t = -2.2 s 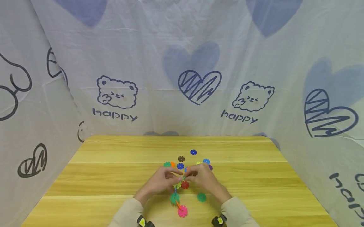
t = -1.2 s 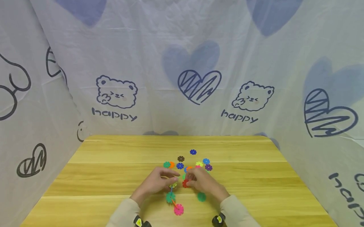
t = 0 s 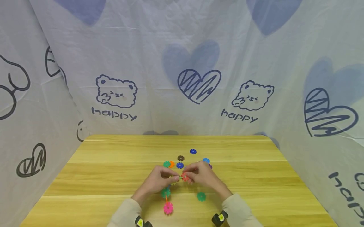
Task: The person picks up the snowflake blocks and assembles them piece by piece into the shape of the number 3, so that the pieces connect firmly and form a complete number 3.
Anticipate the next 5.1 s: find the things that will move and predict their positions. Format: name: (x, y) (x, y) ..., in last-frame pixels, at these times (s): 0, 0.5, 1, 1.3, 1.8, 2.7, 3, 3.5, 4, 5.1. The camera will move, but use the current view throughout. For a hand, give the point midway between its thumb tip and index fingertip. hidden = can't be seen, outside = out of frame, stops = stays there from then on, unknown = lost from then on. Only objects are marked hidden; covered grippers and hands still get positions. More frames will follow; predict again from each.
dark green snowflake block: (201, 197) (201, 197) (201, 197) (201, 197) (200, 195) (193, 176) (191, 173) (189, 174) stops
right hand: (183, 170) (182, 169) (191, 175) (195, 188) (197, 192) (191, 172) (190, 169) (189, 170) (189, 171) (186, 173)

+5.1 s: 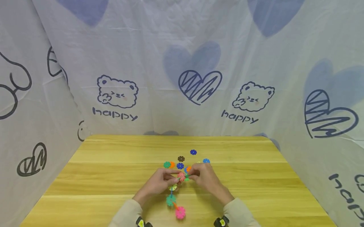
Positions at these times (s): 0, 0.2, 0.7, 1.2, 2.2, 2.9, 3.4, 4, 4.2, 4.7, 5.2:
red snowflake block: (181, 177) (182, 177) (180, 176) (179, 175) (179, 180) stops
dark green snowflake block: (188, 176) (188, 176) (186, 177) (185, 175) (184, 177) (179, 177) stops

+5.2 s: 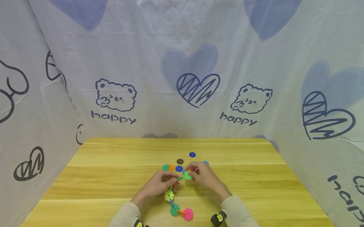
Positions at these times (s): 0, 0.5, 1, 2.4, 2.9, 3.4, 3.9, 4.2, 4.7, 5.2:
multicolored snowflake block chain: (169, 197) (170, 197) (169, 197) (167, 195) (165, 196) (166, 195) (167, 202) stops
red snowflake block: (176, 184) (176, 184) (176, 184) (174, 184) (173, 186) (172, 188) (171, 189) (169, 191) stops
light green snowflake block: (188, 175) (187, 176) (186, 176) (184, 179) (183, 180) (183, 177) (181, 180) stops

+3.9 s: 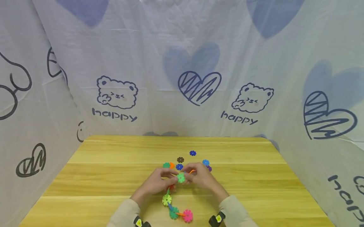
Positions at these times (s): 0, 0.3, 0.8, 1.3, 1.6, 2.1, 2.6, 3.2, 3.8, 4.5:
orange snowflake block: hidden (190, 171) (189, 170) (190, 172) (190, 174) (188, 173) (186, 176) stops
right hand: (182, 170) (189, 165) (187, 166) (189, 169) (189, 169) (187, 169) (186, 173) stops

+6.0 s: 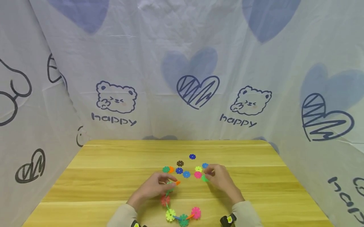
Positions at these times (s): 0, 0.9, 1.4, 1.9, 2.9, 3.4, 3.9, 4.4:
light green snowflake block: (171, 187) (172, 191) (172, 190) (173, 190) (173, 191) stops
light green snowflake block: (205, 178) (205, 184) (200, 183) (196, 182) (189, 186) (187, 186) stops
right hand: (202, 172) (202, 178) (196, 177) (193, 177) (187, 180) (186, 181) stops

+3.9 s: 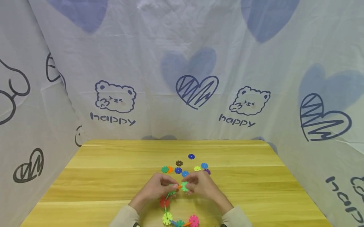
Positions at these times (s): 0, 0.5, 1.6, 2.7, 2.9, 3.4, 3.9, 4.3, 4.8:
right hand: (183, 180) (182, 180) (181, 182) (183, 181) (183, 180) (183, 180) (188, 174) (194, 170) (196, 168)

